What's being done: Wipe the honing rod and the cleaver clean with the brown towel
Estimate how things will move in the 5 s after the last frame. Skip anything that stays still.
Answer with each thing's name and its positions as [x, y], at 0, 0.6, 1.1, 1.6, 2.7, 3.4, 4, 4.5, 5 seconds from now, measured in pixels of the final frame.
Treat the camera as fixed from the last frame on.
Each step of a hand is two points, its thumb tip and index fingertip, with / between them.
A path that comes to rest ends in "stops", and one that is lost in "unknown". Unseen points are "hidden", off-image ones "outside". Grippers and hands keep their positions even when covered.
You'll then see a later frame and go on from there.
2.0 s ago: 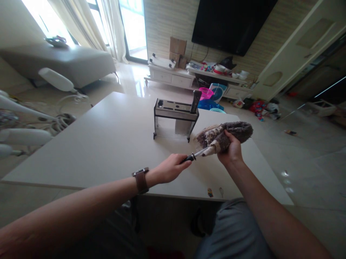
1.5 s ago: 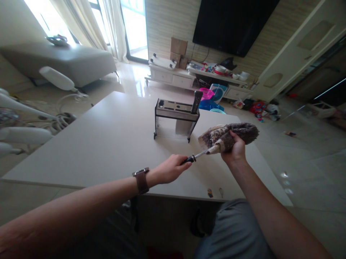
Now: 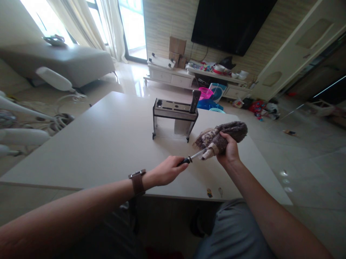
honing rod with black handle: [194, 156] [194, 156] [187, 158] [184, 159] [186, 159] [188, 156] [183, 154] [184, 154] [220, 125]
brown towel: [219, 138] [218, 138] [208, 143] [201, 148] [202, 146] [205, 144] [199, 144] [202, 143] [196, 146]
left hand: [190, 164]/[182, 170] [190, 163]/[182, 171] [190, 162]/[184, 169] [190, 161]/[185, 169] [190, 161]/[184, 170] [189, 157]/[183, 168] stops
right hand: [219, 133]/[219, 131] [219, 132]/[219, 131] [207, 138]/[206, 136] [200, 142]/[198, 140] [201, 140]/[200, 139] [206, 138]/[205, 136] [194, 143]/[197, 137] [200, 142]/[201, 137] [190, 149]/[191, 143]

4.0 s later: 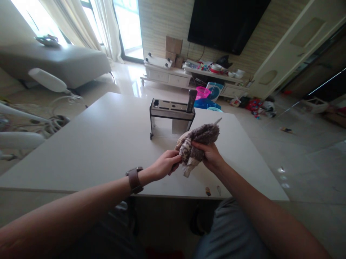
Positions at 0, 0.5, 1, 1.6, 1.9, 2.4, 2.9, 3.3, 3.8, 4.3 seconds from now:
honing rod with black handle: [181, 154] [181, 153] [216, 124] [191, 150] [190, 151] [180, 155] stops
brown towel: [197, 143] [199, 142] [193, 146] [212, 136] [209, 138] [197, 143] stops
right hand: [191, 142]/[194, 136] [197, 141]/[198, 136] [187, 148]/[188, 143] [210, 132]/[211, 129] [206, 134]/[207, 131] [193, 144]/[194, 139] stops

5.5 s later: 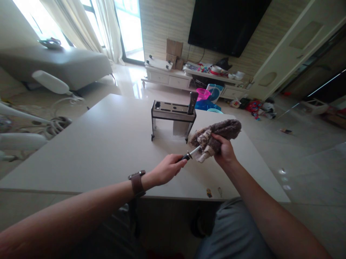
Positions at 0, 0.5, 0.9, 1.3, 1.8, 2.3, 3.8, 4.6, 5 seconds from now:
honing rod with black handle: [193, 152] [192, 153] [183, 157] [186, 154] [183, 155] [222, 123] [181, 156] stops
brown towel: [212, 137] [211, 139] [199, 146] [204, 142] [200, 143] [198, 145] stops
right hand: [210, 134]/[212, 131] [209, 135]/[210, 132] [196, 144]/[197, 141] [201, 138]/[204, 135] [199, 143]/[200, 138] [192, 149]/[196, 140] [193, 148]/[195, 143] stops

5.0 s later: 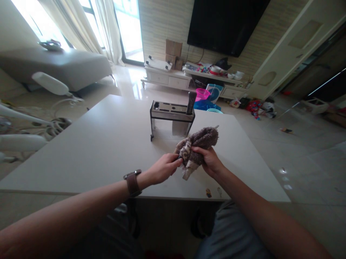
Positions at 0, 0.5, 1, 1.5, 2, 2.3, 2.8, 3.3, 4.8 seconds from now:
honing rod with black handle: [180, 156] [180, 156] [180, 157] [180, 157] [180, 157] [180, 157] [180, 157] [179, 156] [189, 154]
brown towel: [196, 146] [196, 146] [195, 146] [196, 146] [196, 146] [196, 146] [196, 146] [195, 146] [209, 139]
right hand: [191, 147]/[193, 143] [191, 148]/[192, 143] [191, 148]/[193, 144] [191, 147]/[193, 144] [191, 147]/[193, 144] [192, 147]/[193, 144] [191, 147]/[193, 144] [189, 150]/[191, 145] [208, 135]/[207, 132]

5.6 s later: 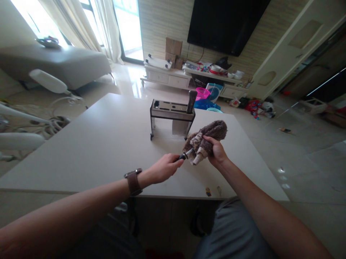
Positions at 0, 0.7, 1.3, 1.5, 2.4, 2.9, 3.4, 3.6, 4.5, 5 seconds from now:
honing rod with black handle: [187, 154] [187, 154] [187, 153] [186, 154] [179, 156] [189, 152] [179, 157] [182, 154] [218, 125] [186, 151]
brown towel: [204, 140] [203, 141] [202, 141] [201, 141] [194, 147] [207, 139] [196, 147] [199, 142] [195, 147] [205, 139]
left hand: [186, 160]/[177, 168] [187, 160]/[178, 168] [186, 160]/[177, 168] [186, 160]/[177, 168] [186, 158]/[178, 168] [186, 157]/[180, 167] [186, 158]/[177, 168] [187, 153]/[179, 164] [185, 159]/[177, 167] [187, 156]/[177, 164]
right hand: [203, 137]/[202, 134] [201, 137]/[201, 135] [200, 138]/[199, 135] [199, 138]/[199, 136] [189, 148]/[190, 143] [205, 136]/[206, 133] [189, 150]/[192, 143] [193, 143]/[197, 137] [187, 151]/[188, 145] [200, 138]/[203, 133]

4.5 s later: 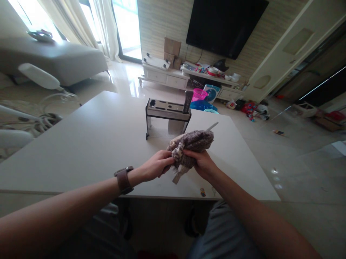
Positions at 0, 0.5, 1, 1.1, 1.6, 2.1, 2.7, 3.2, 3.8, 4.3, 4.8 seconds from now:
honing rod with black handle: [212, 126] [181, 151] [186, 151] [186, 151] [185, 151] [184, 152] [184, 152] [183, 153] [184, 153] [176, 156] [184, 151]
brown towel: [190, 147] [200, 139] [214, 135] [213, 135] [208, 137] [205, 139] [204, 140] [203, 140] [202, 140] [191, 147] [203, 139]
right hand: [182, 151]/[183, 145] [195, 138]/[198, 134] [213, 131]/[214, 129] [211, 132]/[213, 130] [205, 134]/[206, 131] [202, 136]/[203, 133] [200, 137]/[202, 134] [199, 137]/[201, 134] [199, 137]/[200, 135] [186, 146]/[188, 142] [201, 137]/[203, 133]

